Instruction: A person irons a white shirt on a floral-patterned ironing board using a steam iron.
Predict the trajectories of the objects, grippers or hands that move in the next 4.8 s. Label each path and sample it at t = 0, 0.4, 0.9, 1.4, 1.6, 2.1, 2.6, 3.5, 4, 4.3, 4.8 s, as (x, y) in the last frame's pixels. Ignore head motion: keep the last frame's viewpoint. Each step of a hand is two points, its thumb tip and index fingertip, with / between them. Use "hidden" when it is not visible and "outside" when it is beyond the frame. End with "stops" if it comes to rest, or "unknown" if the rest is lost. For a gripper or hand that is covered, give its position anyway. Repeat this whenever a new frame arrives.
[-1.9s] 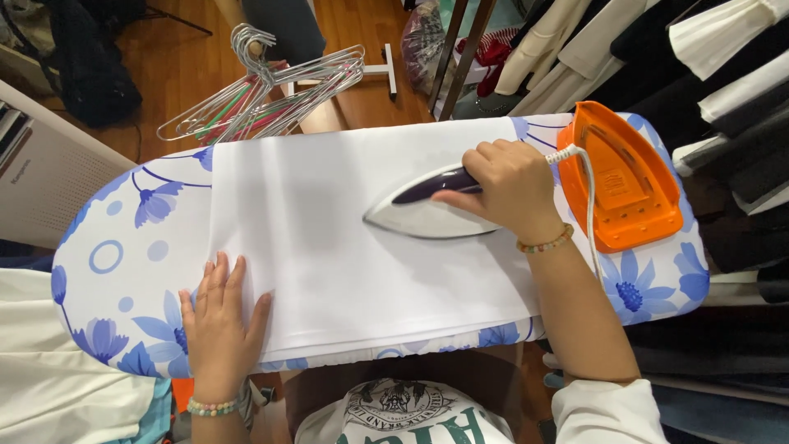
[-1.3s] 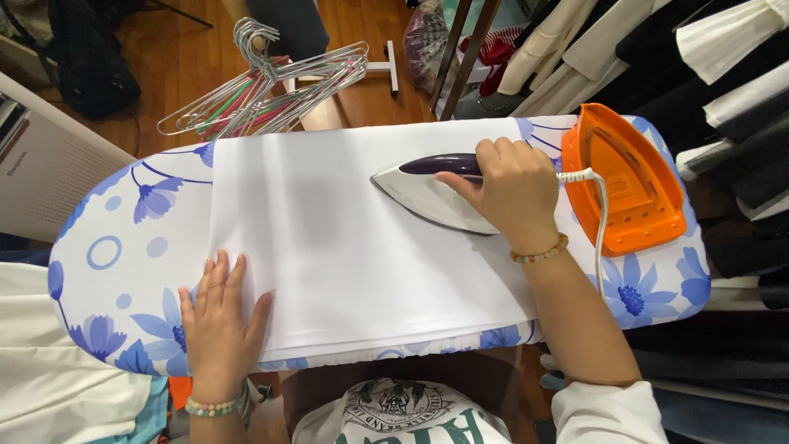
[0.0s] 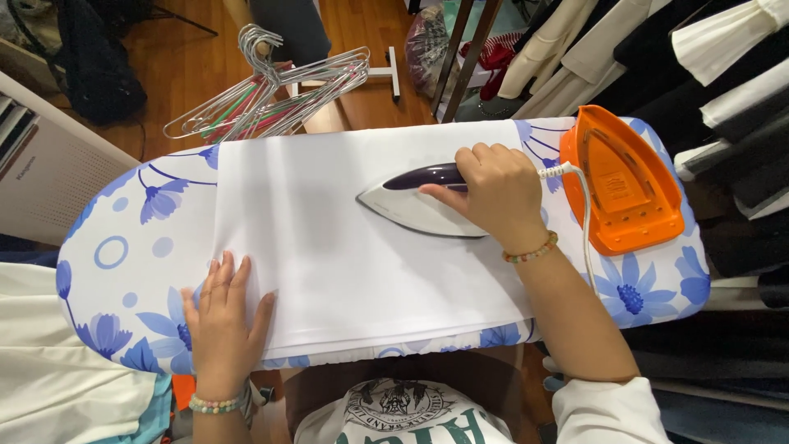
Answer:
white and purple steam iron: (441, 200) (436, 209) (435, 209) (440, 211) (438, 206) (440, 207) (438, 212) (444, 216) (445, 223) (449, 231) (451, 244)
left hand: (272, 298)/(247, 263) (284, 418)/(284, 430) unknown
right hand: (416, 186)/(469, 179) (419, 199)/(460, 180) (417, 198)/(459, 182) (422, 204)/(463, 185) (421, 197)/(464, 181) (425, 194)/(466, 182) (421, 202)/(464, 186) (424, 200)/(473, 199) (465, 185)/(472, 198) (472, 192)/(477, 207) (470, 211)/(476, 224)

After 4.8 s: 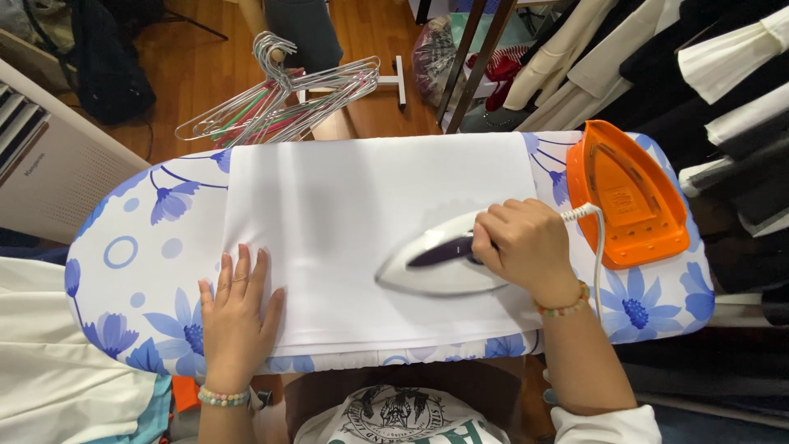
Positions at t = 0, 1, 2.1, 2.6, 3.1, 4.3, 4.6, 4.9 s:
white and purple steam iron: (459, 254) (458, 265) (464, 290) (470, 292) (477, 279) (501, 272) (502, 277) (506, 279)
right hand: (479, 221)/(484, 235) (485, 233)/(491, 243) (483, 268)/(484, 272) (488, 276)/(494, 280) (506, 254)/(508, 260) (541, 238)/(542, 252) (541, 248)/(542, 258) (546, 250)/(546, 260)

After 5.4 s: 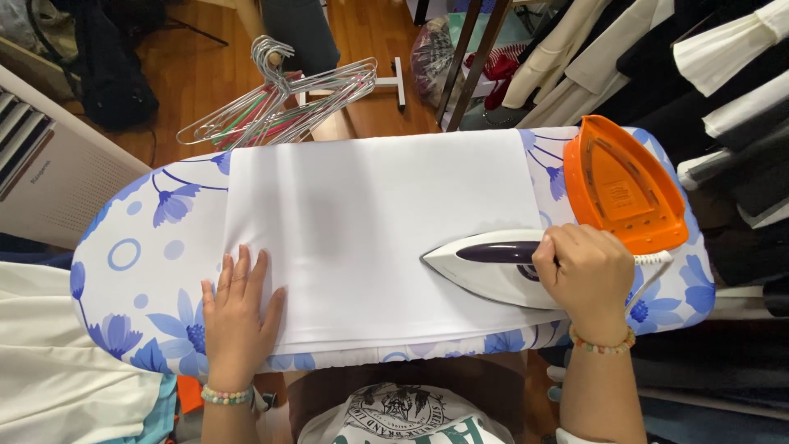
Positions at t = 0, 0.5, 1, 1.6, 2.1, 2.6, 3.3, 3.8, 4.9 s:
white and purple steam iron: (508, 266) (510, 256) (506, 262) (507, 250) (504, 232) (502, 222) (507, 204) (504, 200) (462, 206)
right hand: (551, 234)/(551, 244) (556, 223)/(555, 236) (547, 229)/(547, 238) (506, 222)/(548, 238) (501, 210)/(542, 206) (499, 198)/(541, 199) (504, 177)/(545, 176) (502, 174)/(541, 177) (456, 183)/(495, 181)

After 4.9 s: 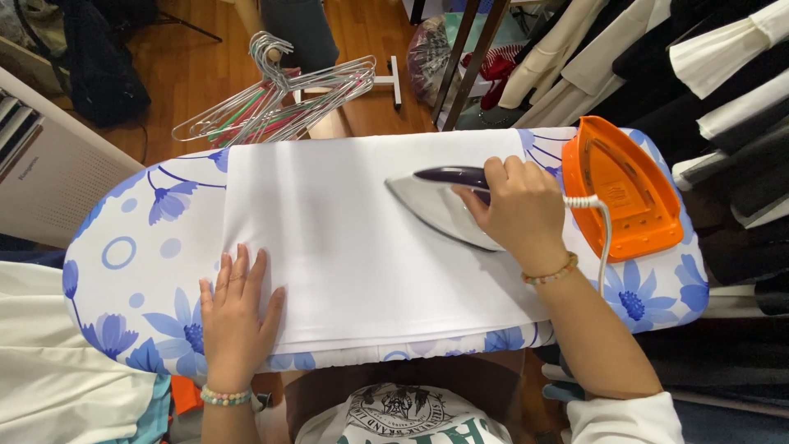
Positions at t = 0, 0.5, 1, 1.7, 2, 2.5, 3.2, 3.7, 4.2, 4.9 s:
white and purple steam iron: (462, 205) (455, 205) (449, 207) (433, 223) (417, 205) (383, 212) (365, 202) (355, 197) (345, 201) (337, 195)
left hand: (281, 292)/(263, 253) (282, 292)/(264, 253) (282, 293)/(262, 253) (282, 294)/(263, 254) (281, 293)/(262, 254) (279, 292)/(254, 255) (271, 290)/(240, 258) stops
right hand: (456, 181)/(495, 180) (445, 182)/(486, 180) (436, 186)/(478, 184) (420, 217)/(453, 197) (404, 187)/(441, 181) (366, 204)/(400, 185) (340, 180)/(376, 171) (323, 177)/(359, 164) (316, 189)/(347, 166) (303, 178)/(339, 159)

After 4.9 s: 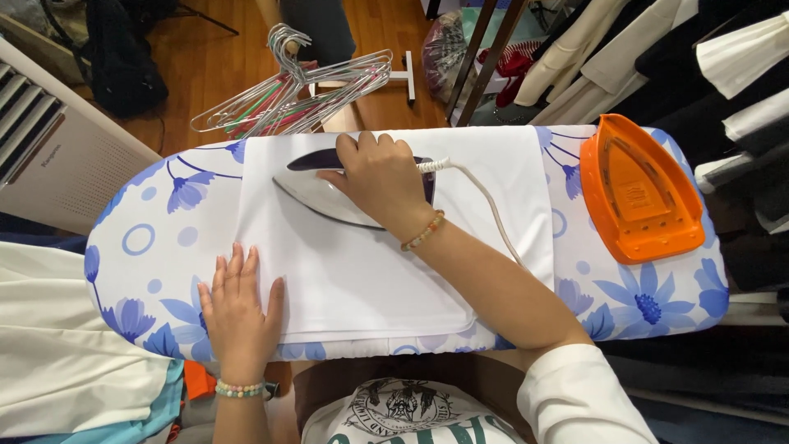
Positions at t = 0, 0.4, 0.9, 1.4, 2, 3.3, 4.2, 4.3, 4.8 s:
white and purple steam iron: (353, 189) (345, 185) (343, 186) (336, 193) (323, 201) (316, 211) (312, 224) (310, 233) (307, 241)
left hand: (283, 282)/(253, 250) (284, 281)/(253, 250) (283, 283)/(253, 251) (277, 284)/(244, 254) (267, 288)/(234, 260) (232, 315)/(221, 337) (222, 333)/(220, 344) stops
right hand: (319, 171)/(355, 153) (311, 165)/(344, 151) (310, 167)/(342, 150) (300, 178)/(333, 158) (286, 191)/(320, 168) (281, 202)/(310, 179) (271, 220)/(301, 195) (270, 241)/(296, 209) (269, 251)/(293, 215)

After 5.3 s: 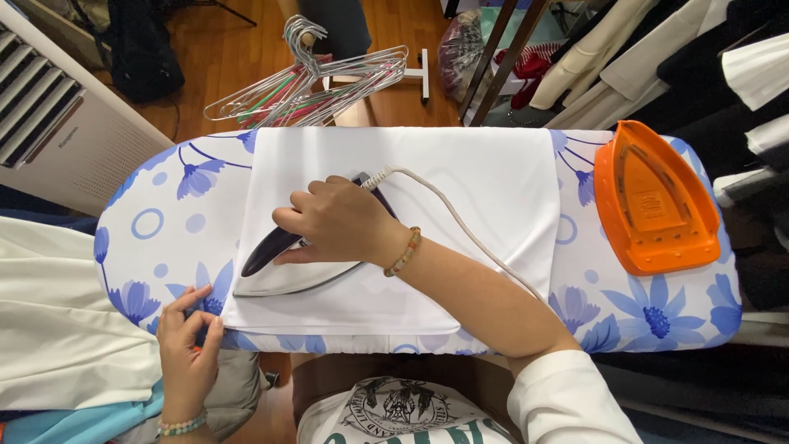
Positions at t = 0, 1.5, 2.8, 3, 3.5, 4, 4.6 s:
white and purple steam iron: (316, 244) (325, 271) (429, 216) (441, 195) (438, 233) (444, 272) (464, 305)
left hand: (221, 323)/(222, 331) (220, 321)/(220, 327) (333, 268)/(326, 224) (334, 268)/(325, 224) (331, 265)/(320, 223) stops
right hand: (272, 257)/(299, 221) (290, 288)/(318, 247) (418, 217)/(460, 192) (422, 185)/(457, 164) (421, 228)/(458, 206) (431, 275)/(465, 252) (443, 324)/(478, 292)

